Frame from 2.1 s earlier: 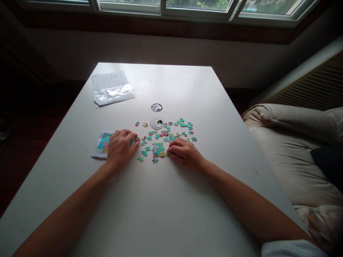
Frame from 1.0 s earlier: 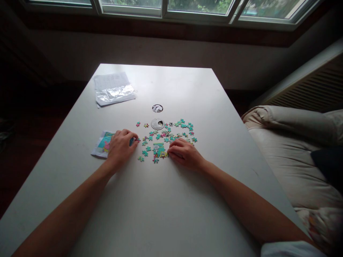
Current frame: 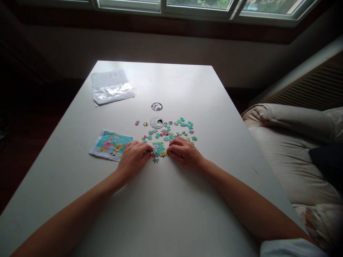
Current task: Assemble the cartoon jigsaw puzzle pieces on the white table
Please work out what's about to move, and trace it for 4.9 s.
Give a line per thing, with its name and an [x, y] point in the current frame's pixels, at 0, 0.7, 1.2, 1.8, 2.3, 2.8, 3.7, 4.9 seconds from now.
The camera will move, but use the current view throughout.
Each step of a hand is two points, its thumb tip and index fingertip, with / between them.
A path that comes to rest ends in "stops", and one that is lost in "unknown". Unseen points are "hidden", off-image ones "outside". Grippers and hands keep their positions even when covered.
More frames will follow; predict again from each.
left hand: [151, 153]/[153, 153] [152, 155]/[151, 154] [151, 152]/[150, 152] [149, 150]/[150, 151] [149, 157]/[152, 157] [150, 158]/[154, 157] [153, 157]/[158, 154] [148, 149]/[149, 143]
right hand: [170, 153]/[168, 154] [169, 153]/[167, 155] [165, 158]/[158, 152] [165, 158]/[158, 152] [165, 157]/[158, 152] [166, 157]/[159, 153] [169, 152]/[164, 149] [160, 134]/[163, 133]

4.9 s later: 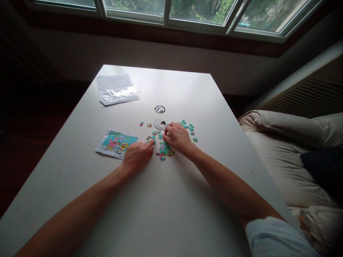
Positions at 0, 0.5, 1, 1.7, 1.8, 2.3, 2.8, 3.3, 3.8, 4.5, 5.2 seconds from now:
bright pink puzzle piece: [166, 134] [163, 137] [159, 155] [158, 157] [157, 159] [157, 158] [159, 154] [160, 154] [160, 152] [160, 152] [158, 149]
left hand: [152, 149]/[153, 143] [152, 149]/[153, 143] [149, 146]/[151, 141] [156, 159]/[156, 156] [157, 160]/[158, 156] [156, 160]/[160, 155] [158, 157]/[160, 152] [158, 156]/[159, 152] [159, 159]/[161, 158] [157, 159]/[160, 157] [156, 156]/[159, 152]
right hand: [164, 135]/[166, 134] [164, 136]/[163, 135] [161, 152]/[158, 152] [168, 154]/[169, 146] [167, 155]/[169, 144] [166, 156]/[168, 141] [165, 156]/[167, 142] [165, 156]/[167, 142] [166, 156]/[167, 143] [166, 157]/[167, 143] [173, 149]/[172, 143]

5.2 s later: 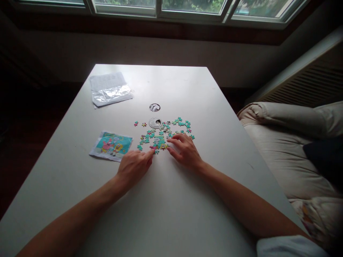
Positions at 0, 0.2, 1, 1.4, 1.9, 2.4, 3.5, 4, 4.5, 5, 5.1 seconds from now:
left hand: [151, 157]/[154, 152] [151, 157]/[154, 153] [147, 148]/[148, 142] [143, 145]/[142, 147] [142, 150]/[143, 148] [142, 151]/[146, 149] [139, 150]/[143, 148] [138, 151]/[138, 152] [146, 153]/[148, 153] [156, 163]/[161, 153] [156, 162]/[161, 154]
right hand: [169, 148]/[167, 142] [168, 148]/[166, 142] [167, 150]/[165, 146] [167, 150]/[165, 147] [167, 150]/[164, 147] [167, 150]/[164, 147] [170, 148]/[168, 146] [182, 135]/[180, 136] [185, 133]/[183, 135] stops

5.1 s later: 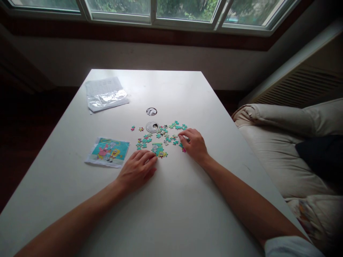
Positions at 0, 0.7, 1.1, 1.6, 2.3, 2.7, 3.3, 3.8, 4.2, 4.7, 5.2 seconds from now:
yellow and black puzzle piece: hidden hidden [162, 135] [160, 137] [172, 149] [172, 149] hidden hidden hidden hidden hidden
pale blue-gray puzzle piece: hidden hidden hidden hidden [166, 142] [166, 142] [166, 142] [166, 142] [167, 143] [165, 146] [157, 156]
left hand: [154, 168]/[159, 159] [152, 164]/[157, 160] [152, 165]/[155, 162] [153, 166]/[155, 164] [153, 165]/[157, 161] [152, 164]/[157, 159] [149, 160]/[152, 156] [150, 160]/[154, 157] [150, 160]/[154, 156] stops
right hand: [181, 136]/[179, 137] [162, 135]/[163, 133] [164, 135]/[162, 135] [161, 137]/[161, 136] [174, 151]/[171, 150] [172, 149]/[170, 148] [168, 144]/[168, 143] [168, 144]/[167, 142] [169, 144]/[169, 142] [167, 146]/[166, 147] [161, 159]/[158, 160]

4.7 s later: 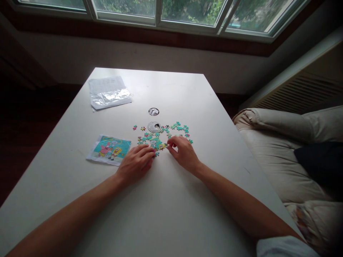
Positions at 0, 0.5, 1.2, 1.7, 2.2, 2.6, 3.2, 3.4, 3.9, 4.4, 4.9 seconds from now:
pale blue-gray puzzle piece: [167, 146] [159, 156] [159, 158] [159, 158] [159, 159] [159, 158] [159, 158] [159, 158] [159, 159] [158, 158] [157, 160]
right hand: [169, 147]/[168, 147] [162, 159]/[160, 159] [161, 158]/[160, 162] [161, 159]/[160, 162] [162, 161]/[159, 161] [162, 159]/[161, 160] [163, 160]/[157, 157] [163, 159]/[159, 157] [159, 161]/[163, 160] [158, 161]/[162, 157] [159, 163]/[161, 162]

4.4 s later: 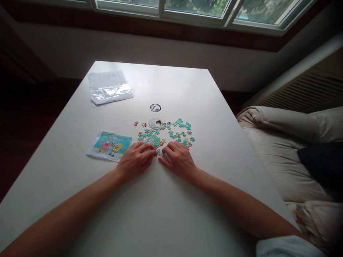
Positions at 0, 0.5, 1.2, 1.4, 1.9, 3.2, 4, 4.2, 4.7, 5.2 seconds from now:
left hand: [153, 157]/[157, 154] [152, 156]/[157, 153] [152, 156]/[156, 154] [152, 158]/[157, 156] [152, 160]/[157, 158] [152, 159]/[157, 157] [154, 163]/[160, 161] [145, 149]/[149, 147] [132, 137]/[133, 136] [140, 143]/[145, 138]
right hand: [159, 158]/[164, 154] [160, 160]/[162, 159] [166, 151]/[167, 152] [173, 143]/[173, 145] [191, 136]/[190, 137] [190, 132]/[187, 132] [197, 131]/[192, 130] stops

